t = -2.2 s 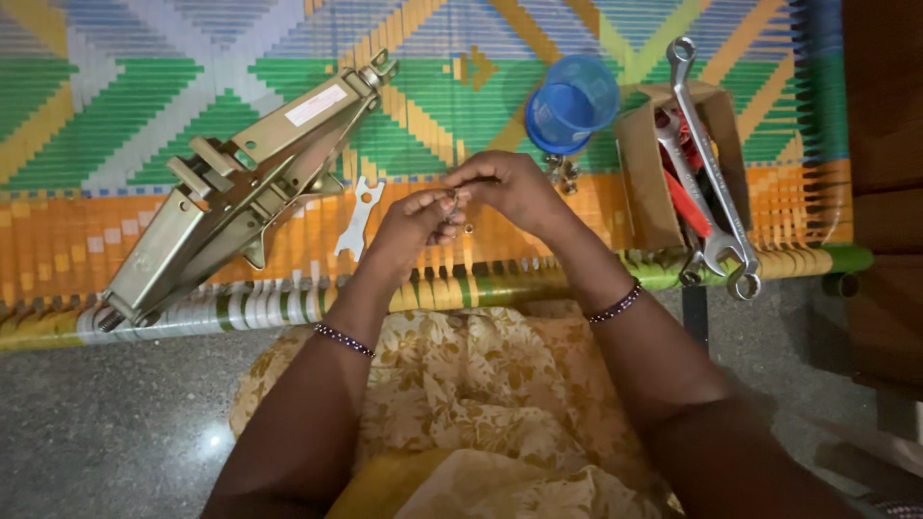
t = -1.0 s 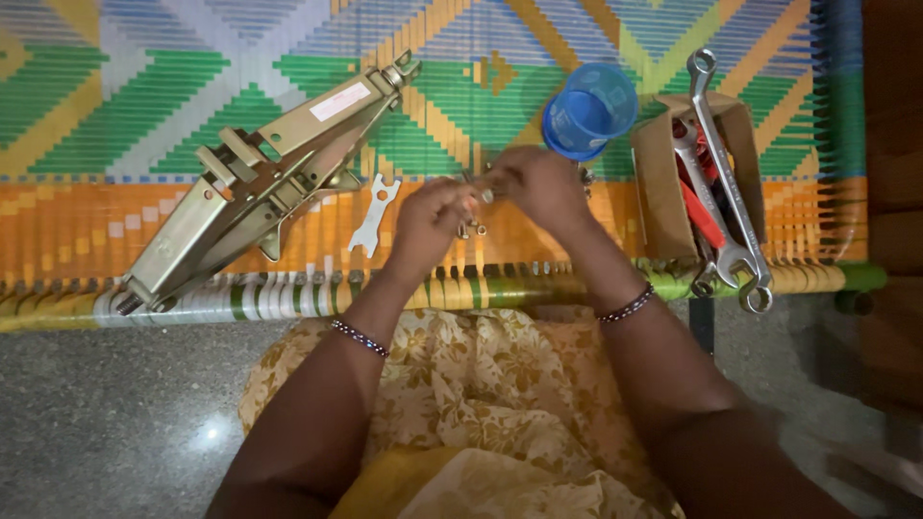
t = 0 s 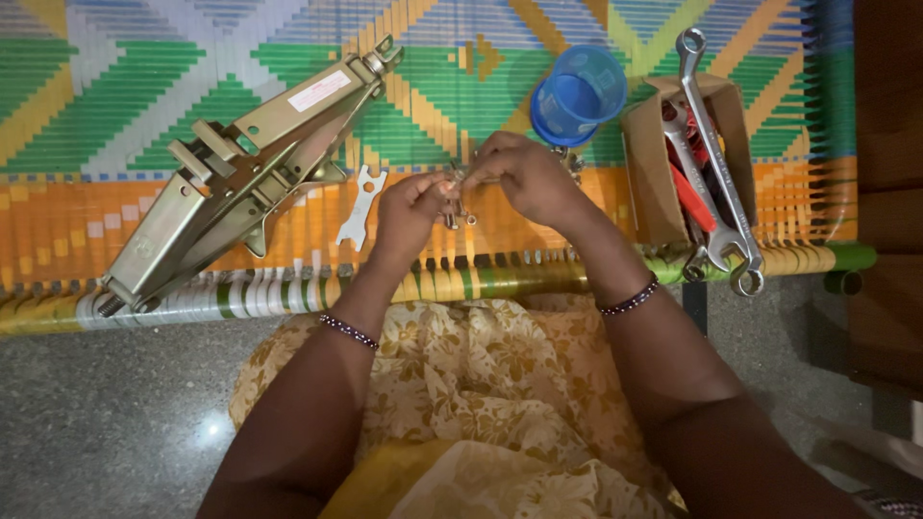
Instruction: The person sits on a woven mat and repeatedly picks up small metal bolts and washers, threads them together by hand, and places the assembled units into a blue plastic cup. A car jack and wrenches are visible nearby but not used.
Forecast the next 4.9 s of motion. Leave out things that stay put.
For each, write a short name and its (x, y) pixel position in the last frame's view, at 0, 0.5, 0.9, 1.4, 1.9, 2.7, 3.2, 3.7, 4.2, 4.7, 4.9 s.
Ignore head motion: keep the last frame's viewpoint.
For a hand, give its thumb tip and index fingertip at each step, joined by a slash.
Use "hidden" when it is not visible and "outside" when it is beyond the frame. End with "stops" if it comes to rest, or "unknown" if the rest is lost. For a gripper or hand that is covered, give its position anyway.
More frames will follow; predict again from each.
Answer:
small metal bolt with nut: (457, 182) (457, 182) (457, 185) (462, 187) (455, 184) (456, 184) (455, 184) (550, 177) (554, 163) hidden hidden
short metal bolt: (490, 183) (490, 183) (490, 183) (490, 183) (490, 183) (490, 183) (490, 183) (490, 183) (490, 183) (485, 187) (465, 195)
left hand: (444, 186)/(451, 179) (448, 184)/(454, 181) (450, 186)/(456, 185) (453, 190)/(458, 185) (446, 186)/(452, 179) (444, 189)/(448, 175) (444, 191)/(443, 170) (447, 193)/(447, 166) (425, 183)/(426, 161) (440, 191)/(439, 166) (474, 213)/(464, 172)
right hand: (506, 177)/(465, 180) (505, 179)/(458, 180) (506, 179)/(461, 180) (505, 179)/(463, 176) (505, 182)/(462, 182) (456, 194)/(455, 183) (454, 195)/(458, 182) (554, 172)/(553, 168) (561, 166)/(568, 155) (486, 190)/(487, 179) (474, 202)/(479, 191)

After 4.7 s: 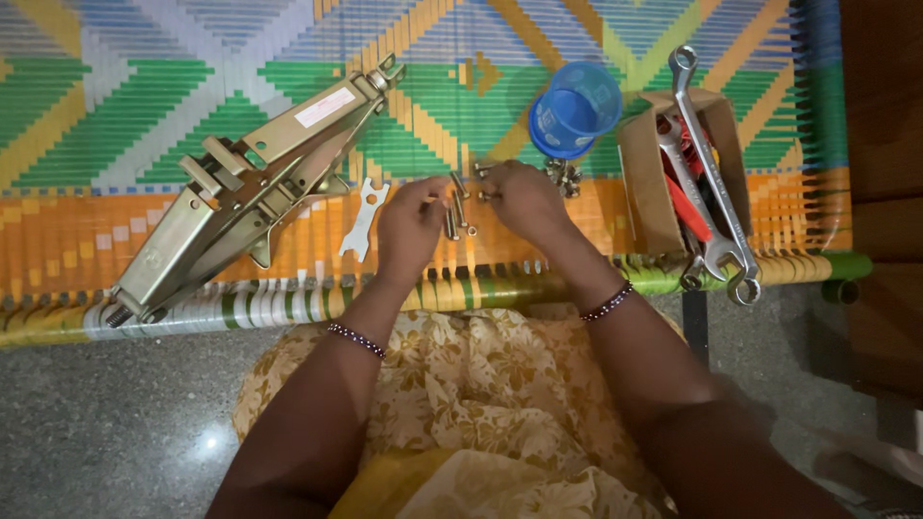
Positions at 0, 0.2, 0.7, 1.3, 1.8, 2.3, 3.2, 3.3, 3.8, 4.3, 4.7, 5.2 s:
short metal bolt: (487, 196) (469, 204) (449, 189) (447, 193) (451, 202) stops
small hex nut: hidden hidden hidden (479, 190) hidden hidden (459, 201) stops
left hand: (444, 201)/(443, 177) (477, 222)/(468, 182) (445, 195)/(444, 186) (438, 199)/(443, 191) (442, 208)/(447, 200) (442, 209)/(448, 207) (447, 207)/(447, 201) (446, 206)/(445, 197) (439, 202)/(443, 198) (440, 205)/(444, 201) stops
right hand: (489, 199)/(490, 189) (477, 211)/(482, 200) (484, 177)/(486, 170) (478, 201)/(472, 186) (456, 203)/(451, 194) (454, 205)/(453, 201) (487, 196)/(461, 190) (487, 196)/(461, 190) (496, 195)/(462, 190) (495, 198)/(461, 190) (495, 201)/(456, 197) (493, 200)/(456, 200)

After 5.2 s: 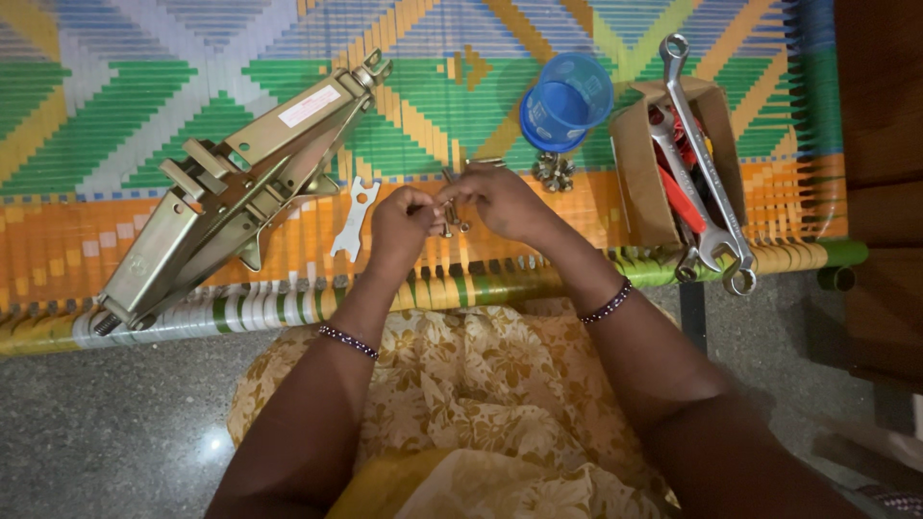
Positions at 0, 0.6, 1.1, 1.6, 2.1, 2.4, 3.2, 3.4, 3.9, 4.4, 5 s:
short metal bolt: (441, 203) (444, 203) (442, 201) (445, 202) (449, 193) (505, 165) (530, 186) stops
long metal bolt: (486, 160) (486, 160) (486, 160) (486, 160) (486, 160) (486, 160) (486, 160) (486, 160) (475, 182) (470, 191) (470, 191)
long metal bolt: (487, 167) (487, 167) (487, 167) (487, 167) (487, 167) (487, 167) (487, 167) (487, 167) (478, 187) (478, 194) (481, 195)
left hand: (435, 206)/(434, 203) (434, 209)/(435, 204) (429, 203)/(430, 200) (439, 205)/(439, 201) (447, 199)/(436, 188) (435, 201)/(427, 175) (412, 193)/(415, 186) (423, 196)/(422, 186) (419, 196)/(418, 185) (424, 199)/(424, 190) (416, 193)/(418, 184)
right hand: (483, 199)/(446, 199) (477, 203)/(452, 197) (458, 212)/(454, 205) (451, 207)/(451, 201) (446, 204)/(450, 193) (510, 169)/(508, 164) (458, 229)/(463, 213) (474, 210)/(473, 202) (479, 187)/(472, 179) (495, 165)/(488, 160) (482, 167)/(485, 161)

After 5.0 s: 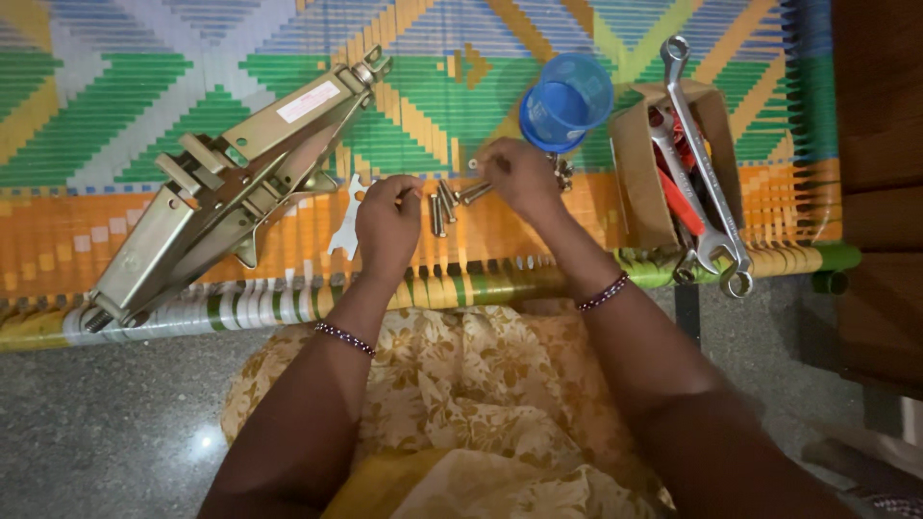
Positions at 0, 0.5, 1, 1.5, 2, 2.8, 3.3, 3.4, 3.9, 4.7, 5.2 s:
left hand: (413, 191)/(415, 182) (417, 197)/(417, 185) (435, 190)/(438, 184) (437, 198)/(440, 191) (438, 199)/(439, 193) (431, 195)/(435, 191) (425, 192)/(431, 192) (425, 194)/(431, 194) (431, 194)/(432, 197) stops
right hand: (480, 166)/(483, 159) (451, 195)/(462, 185) (441, 179)/(451, 183) (466, 160)/(461, 159) (470, 145)/(454, 150) (454, 196)/(453, 142) (454, 195)/(443, 128) (454, 197)/(442, 129) (458, 190)/(456, 126) (464, 189)/(458, 189) (472, 168)/(455, 185)

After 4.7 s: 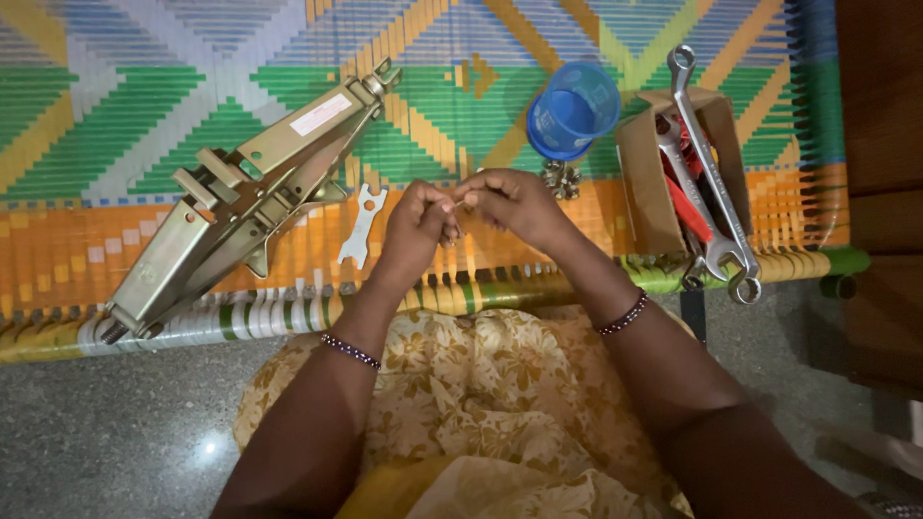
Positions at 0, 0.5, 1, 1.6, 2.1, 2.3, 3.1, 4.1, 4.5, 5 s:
thin metal bolt: (456, 203) (453, 203) (452, 206) (451, 202) (448, 199) (446, 194) (446, 206) (449, 203) (500, 176) hidden
left hand: (447, 202)/(445, 207) (440, 202)/(440, 208) (443, 204)/(441, 208) (439, 203)/(438, 206) (437, 199)/(437, 199) (436, 201)/(436, 203) (438, 212)/(432, 205) (442, 209)/(435, 204) (444, 214)/(447, 198) (406, 195)/(408, 185)
right hand: (471, 199)/(465, 199) (479, 179)/(462, 195) (474, 174)/(463, 204) (460, 183)/(471, 212) (468, 177)/(461, 212) (469, 174)/(455, 206) (466, 181)/(461, 213) (451, 208)/(448, 197) (499, 171)/(497, 158) (529, 174)/(523, 169)

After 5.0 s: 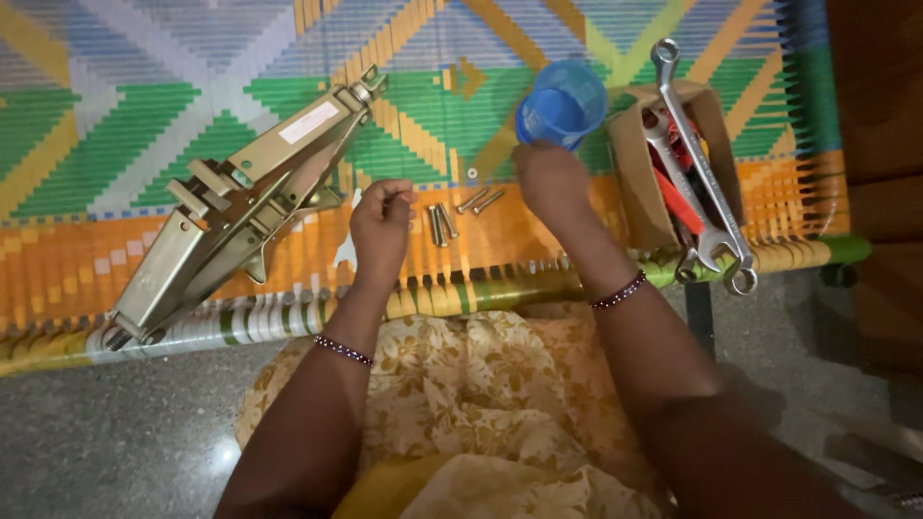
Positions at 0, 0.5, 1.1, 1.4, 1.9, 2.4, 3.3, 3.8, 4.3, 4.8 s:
blue plastic cup: (562, 105) (562, 105) (562, 105) (562, 105) (562, 105) (562, 105) (558, 106) (502, 119) stops
long metal bolt: (472, 200) (483, 191) (498, 177) (485, 185) (466, 196) (466, 196) hidden hidden hidden hidden
metal hex bolt: (434, 226) (434, 226) (431, 230) (428, 232) (438, 211) (413, 197) stops
left hand: (404, 195)/(406, 185) (419, 226)/(435, 203) (414, 220)/(419, 204) (407, 229)/(419, 212) (429, 215)/(427, 213) (421, 203)/(425, 211) (417, 204)/(419, 199) (419, 204)/(420, 200) stops
right hand: (526, 170)/(520, 166) (458, 216)/(453, 203) (504, 151)/(502, 153) (519, 171)/(518, 175) (497, 185)/(496, 179) (532, 151)/(531, 145) (560, 127)/(552, 112) (507, 155)/(497, 142) (479, 184)/(472, 172) (490, 185)/(489, 169)

